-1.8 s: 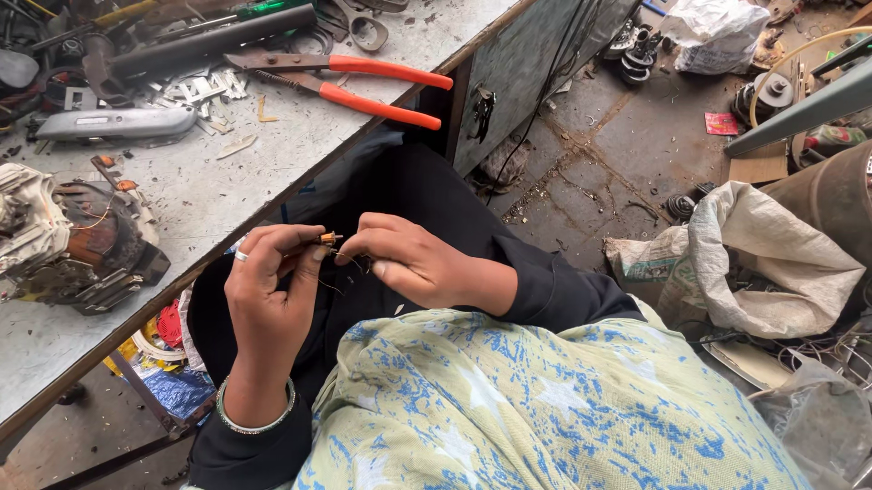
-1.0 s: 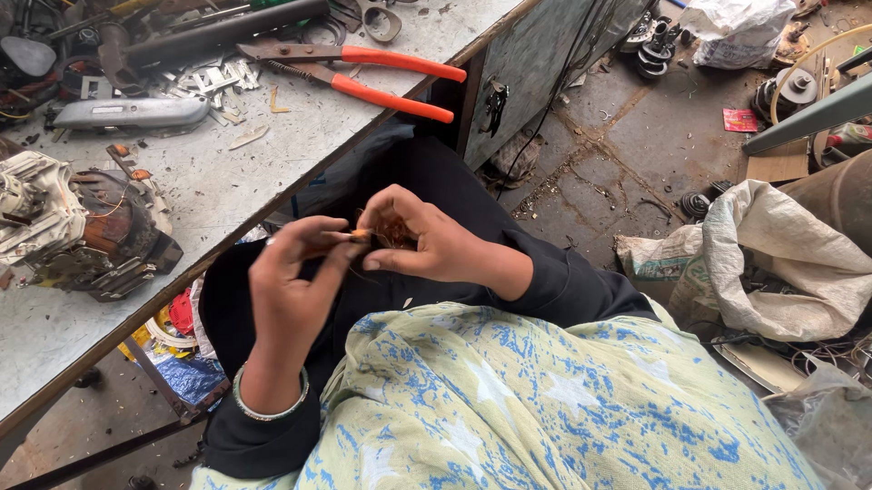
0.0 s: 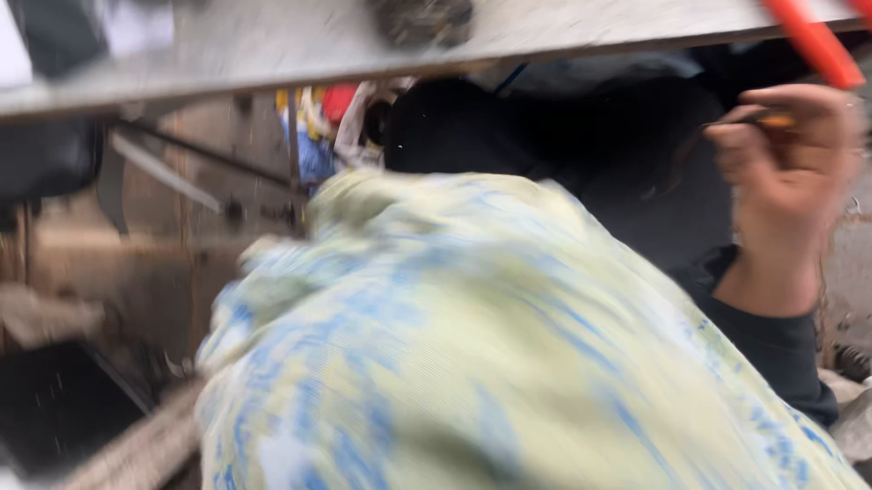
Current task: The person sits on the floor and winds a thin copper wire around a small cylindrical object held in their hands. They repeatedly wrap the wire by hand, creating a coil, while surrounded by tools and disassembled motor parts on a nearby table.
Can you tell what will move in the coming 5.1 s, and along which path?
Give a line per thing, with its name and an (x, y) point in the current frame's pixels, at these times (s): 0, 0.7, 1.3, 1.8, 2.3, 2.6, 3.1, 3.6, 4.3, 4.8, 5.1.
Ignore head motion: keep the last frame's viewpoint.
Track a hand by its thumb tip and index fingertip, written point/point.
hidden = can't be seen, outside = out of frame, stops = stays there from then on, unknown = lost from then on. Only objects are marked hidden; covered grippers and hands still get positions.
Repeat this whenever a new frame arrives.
small cylindrical copper coil bobbin: (777, 121) (795, 157) (783, 160) (771, 162) (729, 190) (682, 179) (667, 165) (677, 176) (684, 151) (623, 109) (661, 186)
thin copper wire: (684, 157) (714, 168) (739, 135) (683, 165) (652, 185) (697, 193) hidden hidden hidden (700, 149) (692, 176)
left hand: (372, 303)/(381, 294) (332, 324)/(335, 311) (330, 341)/(331, 327) (564, 201)/(574, 187) (638, 237)/(674, 165) (655, 211)/(670, 171) (641, 173)/(655, 151) (660, 172)/(676, 155) (658, 161)/(665, 140) (611, 131)/(612, 117) (634, 199)/(645, 184)
right hand: (730, 125)/(764, 102) (757, 164)/(776, 146) (756, 144)/(775, 129) (730, 158)/(767, 136) (701, 198)/(741, 166) (667, 202)/(683, 160) (687, 181)/(685, 153) (686, 166)/(678, 147) (713, 181)/(694, 167) (836, 175)/(776, 185) outside/(810, 136)

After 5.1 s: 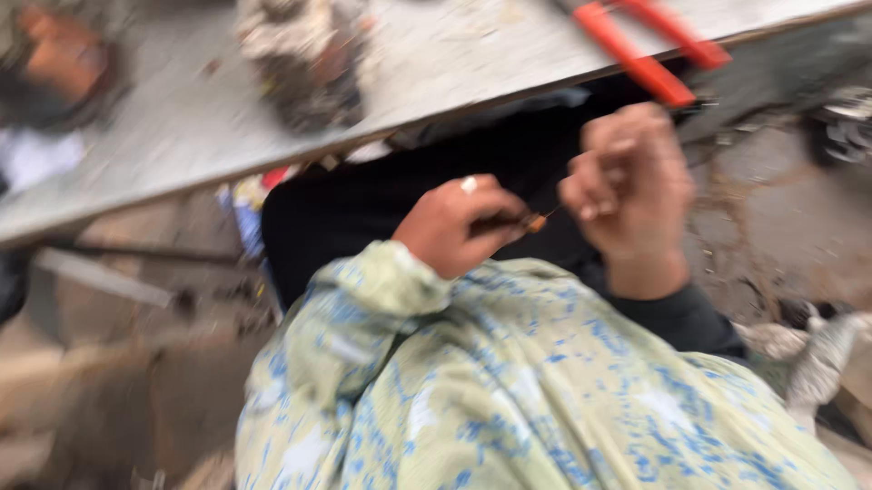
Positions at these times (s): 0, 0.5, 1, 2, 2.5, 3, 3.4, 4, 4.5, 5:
small cylindrical copper coil bobbin: (535, 222) (571, 225) (582, 211) (549, 217) (521, 193) (505, 165) (512, 182) (516, 156) (501, 168) (520, 161)
thin copper wire: (557, 208) hidden hidden (550, 182) (529, 189) (507, 196) (522, 190) (537, 169) (565, 132) (561, 149)
left hand: (518, 237)/(523, 222) (553, 230)/(557, 217) (560, 214)/(573, 197) (522, 211)/(540, 196) (504, 189)/(511, 173) (495, 179)/(500, 160) (498, 194)/(505, 174) (504, 177)/(507, 151) (495, 177)/(490, 150) (516, 181)/(513, 155)
right hand: (665, 127)/(630, 160) (575, 169)/(546, 157) (598, 199)/(606, 183) (563, 177)/(553, 154) (547, 202)/(537, 173) (531, 217)/(527, 207) (539, 200)/(532, 189) (552, 177)/(555, 166) (643, 124)/(629, 129) (602, 148)/(589, 114)

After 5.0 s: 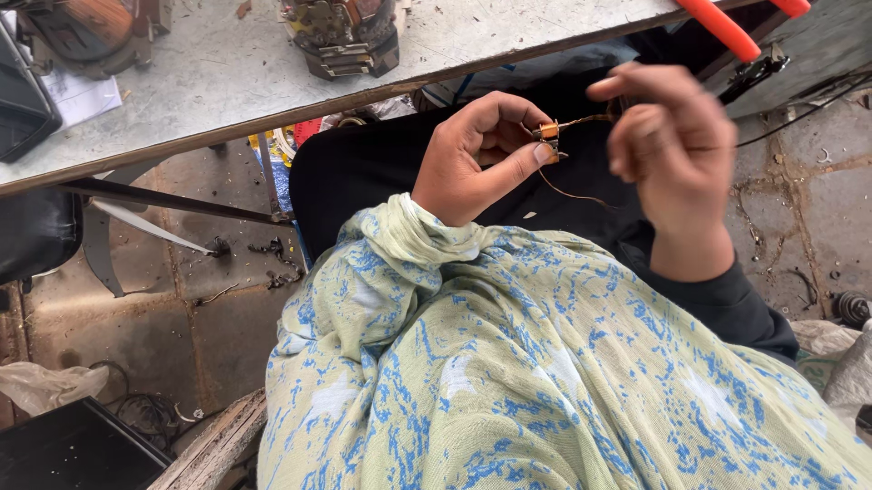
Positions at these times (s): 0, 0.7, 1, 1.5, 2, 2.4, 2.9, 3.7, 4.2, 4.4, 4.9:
small cylindrical copper coil bobbin: (548, 131) (542, 126) (560, 149) (543, 138) (532, 132) (546, 127) (579, 197) (675, 190) (714, 256) (745, 213) (742, 261)
thin copper wire: (593, 118) (561, 156) (615, 118) (585, 151) (542, 164) (561, 160) (607, 175) (669, 214) (750, 240) (755, 236) (730, 243)
left hand: (543, 152)/(541, 125) (535, 141)/(537, 120) (544, 161)/(553, 142) (534, 153)/(536, 129) (533, 142)/(542, 124) (543, 144)/(550, 126) (564, 197)/(578, 178) (657, 193)/(680, 173) (696, 247)/(727, 238) (721, 220)/(754, 201) (715, 248)/(752, 237)
right hand: (637, 118)/(626, 80) (591, 158)/(585, 160) (646, 99)/(651, 103) (561, 165)/(565, 143) (564, 188)/(571, 177) (575, 189)/(583, 178) (638, 145)/(627, 135) (651, 233)/(666, 224) (759, 230)/(780, 238) (746, 226)/(746, 218) (741, 247)/(735, 222)

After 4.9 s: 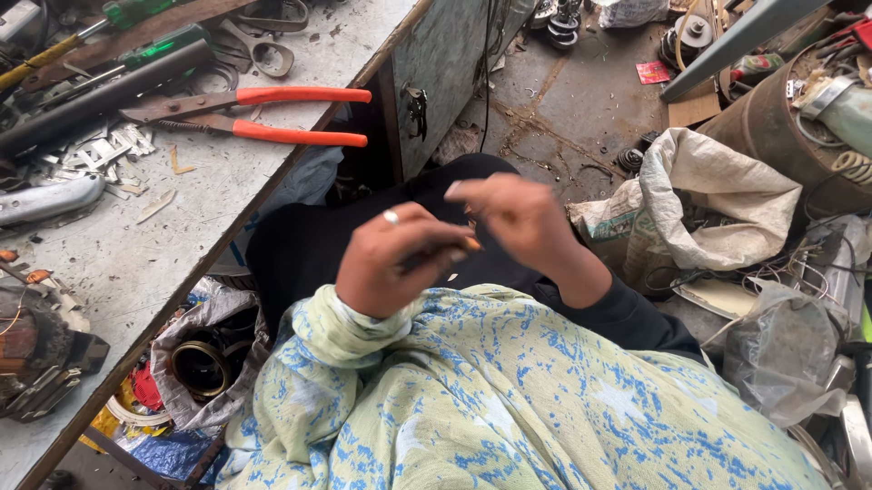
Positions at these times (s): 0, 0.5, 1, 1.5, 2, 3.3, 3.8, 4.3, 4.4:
small cylindrical copper coil bobbin: (471, 244) (375, 195) (371, 217) (327, 244) (341, 248) (344, 308) (352, 307) (292, 294) (280, 292)
thin copper wire: (471, 222) (427, 223) (394, 230) (373, 251) (361, 234) (329, 269) (356, 282) (334, 279) (330, 278)
left hand: (452, 247)/(459, 227) (387, 208)/(380, 187) (374, 231)/(371, 204) (324, 257)/(316, 233) (329, 268)/(319, 246) (319, 320)/(311, 296) (337, 319)/(342, 298) (304, 308)/(296, 291) (281, 301)/(265, 287)
right hand: (481, 217)/(460, 208) (482, 253)/(455, 247) (417, 244)/(406, 228) (413, 267)/(396, 256) (366, 235)/(364, 224) (313, 243)/(308, 237) (339, 217)/(374, 220) (310, 278)/(284, 278) (300, 297)/(279, 287)

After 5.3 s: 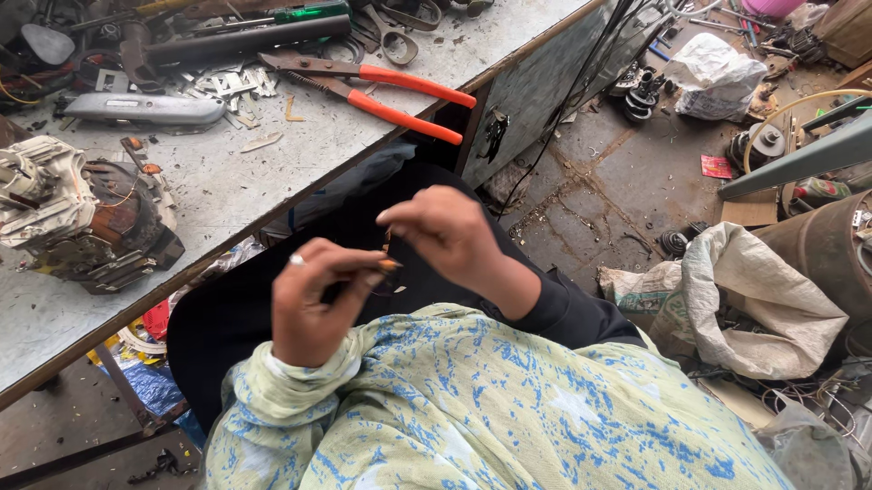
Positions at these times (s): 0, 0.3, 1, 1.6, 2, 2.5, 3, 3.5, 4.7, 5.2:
small cylindrical copper coil bobbin: (387, 264) (359, 237) (359, 246) (330, 238) (429, 283) (365, 245) (388, 243) (392, 266) (365, 237) (364, 237)
thin copper wire: (387, 238) (385, 238) (402, 254) (361, 246) (434, 267) (396, 255) (395, 232) (398, 235) (384, 244) (393, 242)
left hand: (373, 267)/(370, 249) (350, 248)/(351, 233) (354, 253)/(350, 237) (334, 249)/(322, 234) (410, 287)/(422, 273) (361, 252)/(357, 241) (370, 255)/(369, 235) (370, 268)/(369, 247) (356, 251)/(351, 238) (351, 248)/(347, 238)
right hand: (392, 235)/(388, 225) (406, 240)/(401, 236) (381, 272)/(373, 251) (390, 254)/(388, 248) (444, 202)/(449, 199) (377, 267)/(373, 245) (397, 236)/(399, 222) (400, 225)/(400, 217) (395, 253)/(395, 242) (412, 251)/(408, 245)

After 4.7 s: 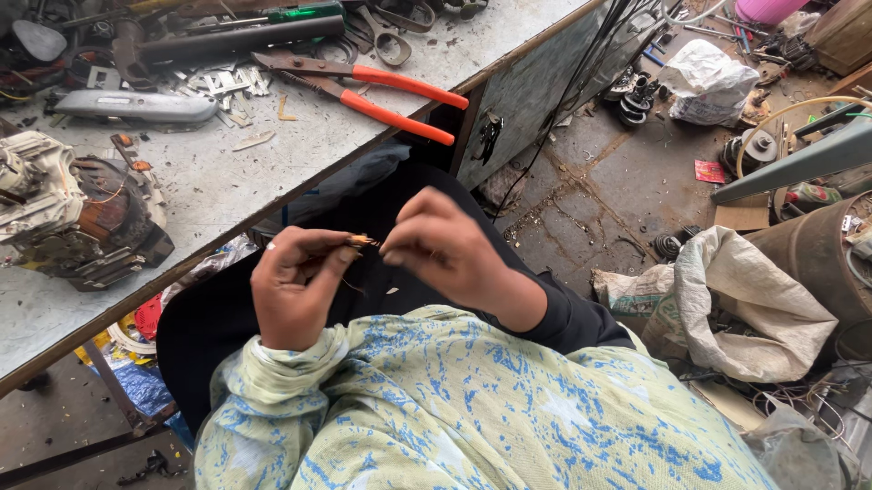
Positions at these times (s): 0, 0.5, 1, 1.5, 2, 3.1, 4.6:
small cylindrical copper coil bobbin: (360, 240) (359, 239) (392, 254) (384, 257) (364, 245) hidden hidden
thin copper wire: (379, 246) (388, 244) (408, 283) (401, 247) (401, 245) hidden (404, 214)
left hand: (351, 253)/(346, 240) (345, 250)/(341, 240) (388, 272)/(386, 253) (377, 265)/(380, 248) (360, 255)/(355, 236) (415, 291)/(414, 267) (347, 261)/(339, 232)
right hand: (389, 256)/(390, 244) (406, 254)/(403, 248) (401, 241)/(397, 235) (426, 215)/(420, 211) (384, 258)/(382, 246) (431, 237)/(422, 247) (379, 269)/(351, 242)

